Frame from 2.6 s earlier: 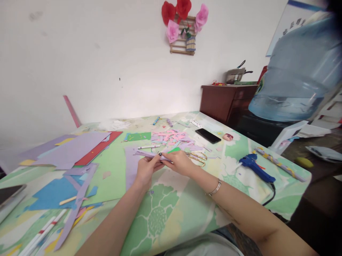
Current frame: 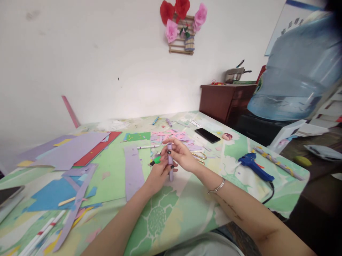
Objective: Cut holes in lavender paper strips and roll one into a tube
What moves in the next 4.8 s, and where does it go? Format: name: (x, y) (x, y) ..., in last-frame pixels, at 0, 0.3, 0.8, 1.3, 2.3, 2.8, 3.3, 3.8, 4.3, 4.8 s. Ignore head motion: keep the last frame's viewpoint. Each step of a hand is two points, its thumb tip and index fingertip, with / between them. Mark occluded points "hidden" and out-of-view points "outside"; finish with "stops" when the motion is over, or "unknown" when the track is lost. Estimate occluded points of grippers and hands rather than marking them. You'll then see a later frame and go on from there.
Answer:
left hand: (174, 164)/(176, 164) (174, 167)/(175, 166) (177, 171)/(176, 169) (176, 174)/(175, 169) (171, 174)/(174, 169) (171, 173)/(172, 167) (176, 172)/(175, 171) (176, 174)/(172, 172) (176, 176)/(173, 173) (178, 176)/(173, 175)
right hand: (168, 151)/(164, 144) (168, 153)/(165, 147) (168, 155)/(168, 149) (168, 155)/(167, 149) (170, 154)/(164, 145) (169, 156)/(163, 144) (169, 157)/(164, 145) (170, 157)/(164, 145) (171, 157)/(165, 145) (173, 155)/(167, 140)

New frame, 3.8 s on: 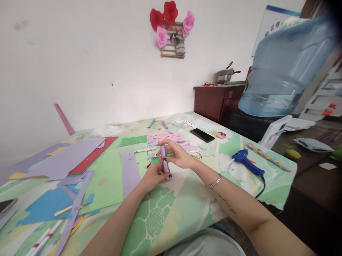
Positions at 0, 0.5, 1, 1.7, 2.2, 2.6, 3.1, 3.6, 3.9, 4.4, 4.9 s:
lavender paper tube with holes: (165, 162) (166, 162) (167, 161) (169, 163) (167, 160) (165, 155) (163, 156) (164, 157) (166, 156) (165, 163) (165, 163)
left hand: (172, 174)/(169, 173) (172, 176)/(170, 174) (173, 176)/(169, 175) (173, 176)/(173, 175) (172, 174)/(172, 172) (164, 168)/(165, 170) (159, 165)/(157, 167) (161, 166)/(161, 168) (163, 165)/(165, 164) (169, 165)/(166, 164) (169, 165)/(162, 166)
right hand: (165, 158)/(159, 147) (166, 159)/(160, 147) (168, 156)/(161, 142) (171, 156)/(163, 138) (169, 149)/(163, 144) (171, 144)/(168, 141) (167, 149)/(167, 146) (167, 153)/(167, 149) (167, 151)/(171, 146) (171, 153)/(169, 149) (169, 154)/(166, 149)

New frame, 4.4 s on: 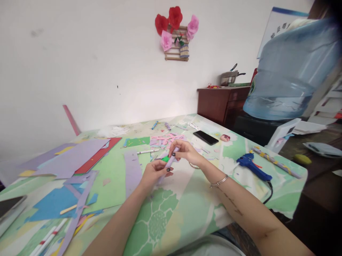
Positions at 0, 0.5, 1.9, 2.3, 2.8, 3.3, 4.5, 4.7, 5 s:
lavender paper tube with holes: (168, 166) (168, 166) (164, 156) stops
left hand: (172, 168)/(168, 167) (172, 168)/(165, 168) (161, 162)/(165, 156) (161, 162)/(165, 156) (162, 162)/(165, 156) (163, 162)/(167, 156) (165, 162)/(169, 162) (163, 161)/(166, 160) (162, 162)/(166, 159)
right hand: (174, 155)/(172, 151) (172, 157)/(169, 151) (169, 149)/(175, 156) (169, 150)/(175, 156) (166, 153)/(173, 159) (166, 155)/(173, 165) (165, 154)/(171, 159) (172, 148)/(174, 141) (169, 152)/(172, 150)

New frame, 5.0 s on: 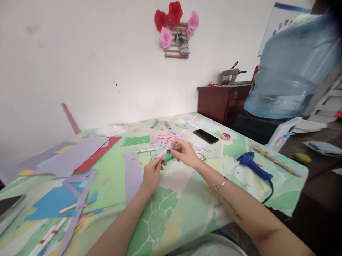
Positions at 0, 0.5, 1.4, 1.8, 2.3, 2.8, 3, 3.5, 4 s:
lavender paper tube with holes: (166, 155) (168, 165) (173, 157) (171, 166) (170, 162) (171, 163) (171, 164) (172, 167) (169, 164)
left hand: (162, 161)/(166, 158) (172, 164)/(175, 164) (176, 173)/(175, 153) (171, 169)/(177, 167) (173, 167)/(174, 165) (175, 170)/(177, 168) (174, 170)/(176, 170) (171, 166)/(179, 170) (172, 164)/(172, 168)
right hand: (169, 151)/(172, 149) (171, 151)/(172, 151) (179, 144)/(179, 144) (178, 149)/(179, 148) (176, 147)/(175, 141) (174, 149)/(173, 143) (174, 150)/(173, 144) (175, 151)/(173, 145) (172, 152)/(168, 146)

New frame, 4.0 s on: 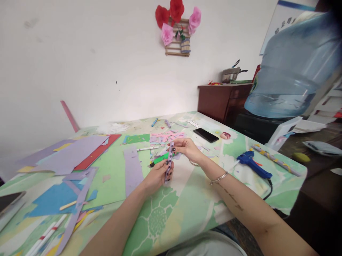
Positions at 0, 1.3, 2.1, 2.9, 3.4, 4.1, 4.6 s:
lavender paper tube with holes: (169, 162) (168, 159) (168, 162) (169, 162) (169, 161) (169, 161) (172, 150)
left hand: (172, 163)/(172, 166) (170, 161)/(171, 164) (169, 160)/(172, 166) (169, 162)/(174, 163) (170, 164)/(174, 163) (170, 164)/(176, 162) (174, 165)/(168, 160)
right hand: (172, 151)/(168, 144) (170, 149)/(169, 152) (169, 151)/(167, 151) (169, 149)/(169, 148) (170, 147)/(171, 147) (169, 152)/(168, 148) (175, 142)/(177, 140)

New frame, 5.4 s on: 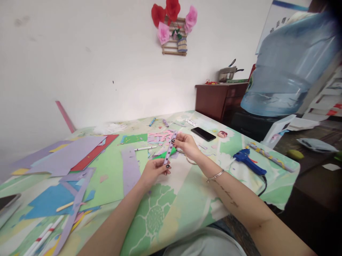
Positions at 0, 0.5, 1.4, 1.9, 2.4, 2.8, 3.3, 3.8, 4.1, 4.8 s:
lavender paper tube with holes: (170, 150) (170, 151) (169, 151) (168, 153) (165, 166) (166, 165) (160, 158) (152, 153) (151, 153) (150, 159)
left hand: (172, 166)/(171, 165) (173, 166)/(172, 165) (173, 167)/(171, 165) (167, 159)/(171, 160) (166, 165)/(170, 165) (168, 165)/(170, 165) (164, 159)/(163, 154) (157, 154)/(153, 153) (157, 154)/(153, 154) (152, 150)/(151, 151)
right hand: (172, 142)/(174, 140) (171, 143)/(172, 140) (170, 144)/(171, 141) (169, 146)/(170, 143) (169, 156)/(166, 153) (169, 154)/(164, 150) (164, 153)/(162, 149) (158, 164)/(160, 163) (160, 164)/(161, 166) (154, 169)/(157, 169)

